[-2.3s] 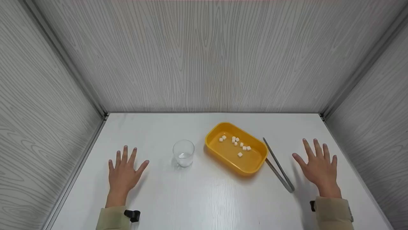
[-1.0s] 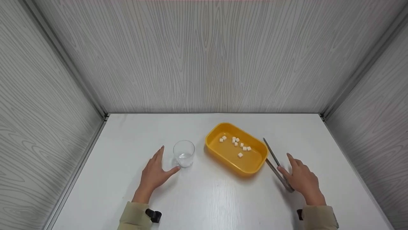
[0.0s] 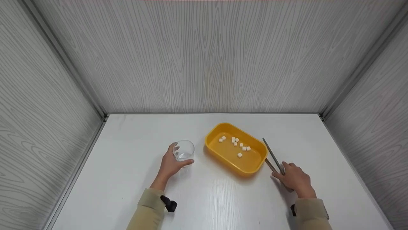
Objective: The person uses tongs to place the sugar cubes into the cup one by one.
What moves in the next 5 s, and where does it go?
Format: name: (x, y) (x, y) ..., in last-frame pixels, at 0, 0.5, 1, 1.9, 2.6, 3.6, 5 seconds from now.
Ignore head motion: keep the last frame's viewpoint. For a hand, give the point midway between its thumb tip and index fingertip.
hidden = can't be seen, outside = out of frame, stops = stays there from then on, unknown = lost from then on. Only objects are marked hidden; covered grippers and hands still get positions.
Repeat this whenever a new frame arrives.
metal tongs: (277, 167) (277, 167) (277, 166) (281, 164) (285, 163) (274, 152) (260, 161)
right hand: (274, 166) (273, 166) (274, 165) (283, 168) (286, 167) (274, 156) (264, 165)

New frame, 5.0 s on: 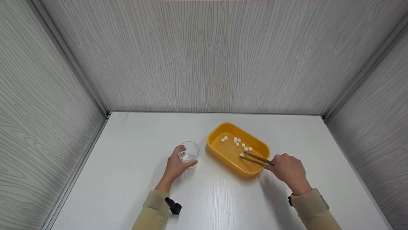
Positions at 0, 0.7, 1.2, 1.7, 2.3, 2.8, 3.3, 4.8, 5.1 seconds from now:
metal tongs: (262, 162) (261, 162) (261, 162) (262, 161) (255, 155) (233, 156) (217, 158) (243, 152) (243, 152)
white sugar cube: (242, 155) (242, 155) (242, 156) (242, 151) (234, 143) (212, 143) (197, 146) hidden hidden
right hand: (267, 166) (264, 166) (264, 166) (265, 166) (259, 162) (238, 163) (224, 165) (247, 159) (246, 158)

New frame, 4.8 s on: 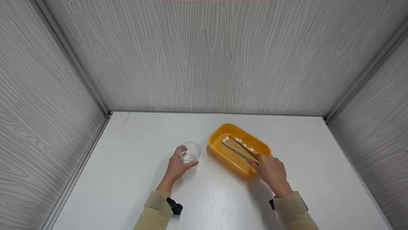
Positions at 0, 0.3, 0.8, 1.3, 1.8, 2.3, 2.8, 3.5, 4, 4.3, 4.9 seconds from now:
metal tongs: (244, 152) (244, 153) (242, 153) (242, 154) (240, 151) (239, 150) (239, 150) (241, 148) (238, 147) (225, 152) (217, 154)
white sugar cube: (224, 141) (224, 141) (224, 141) (224, 141) (224, 141) (224, 140) (223, 141) (225, 138) (219, 135) (204, 140) hidden
right hand: (248, 159) (248, 158) (246, 158) (245, 158) (243, 156) (241, 153) (241, 153) (243, 153) (241, 154) (231, 159) (226, 162)

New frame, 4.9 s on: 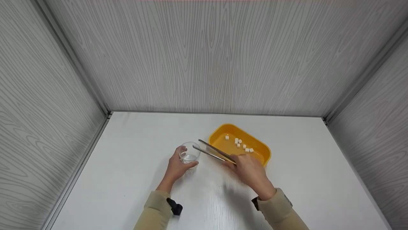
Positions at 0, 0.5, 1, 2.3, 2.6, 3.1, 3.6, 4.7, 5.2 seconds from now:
metal tongs: (217, 155) (236, 149) (248, 151) (251, 155) (252, 155) (253, 154) (253, 154) (250, 152) (236, 153)
white sugar cube: (238, 145) (238, 145) (238, 145) (238, 145) (238, 145) (238, 145) (238, 146) (233, 141) (216, 141)
right hand: (226, 162) (241, 157) (252, 157) (256, 161) (256, 162) (256, 159) (257, 158) (253, 158) (241, 160)

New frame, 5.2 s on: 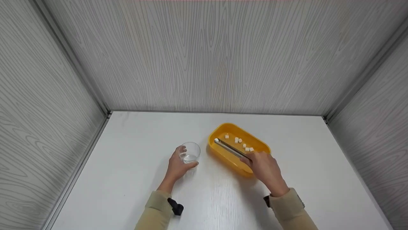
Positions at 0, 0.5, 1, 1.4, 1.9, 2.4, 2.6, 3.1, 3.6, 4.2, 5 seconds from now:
metal tongs: (236, 152) (219, 154) (217, 156) (228, 153) (246, 153) (256, 154) stops
white sugar cube: (216, 140) (199, 143) hidden hidden hidden hidden hidden hidden hidden hidden hidden
right hand: (241, 160) (227, 161) (225, 164) (235, 162) (249, 161) (260, 161) stops

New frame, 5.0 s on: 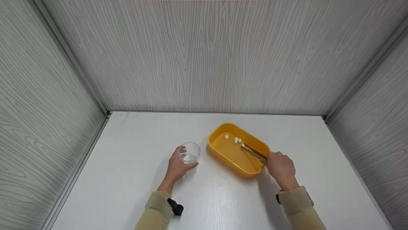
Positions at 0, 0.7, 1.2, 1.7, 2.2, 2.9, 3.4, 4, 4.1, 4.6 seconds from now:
metal tongs: (258, 155) (255, 151) (242, 151) (225, 154) (216, 156) (232, 153) (244, 151) (254, 154) (254, 154) (258, 156)
white sugar cube: (243, 145) (237, 140) (223, 138) (205, 142) hidden hidden hidden hidden hidden hidden
right hand: (262, 159) (258, 158) (247, 159) (231, 161) (224, 165) (237, 160) (248, 158) (257, 159) (258, 159) (262, 162)

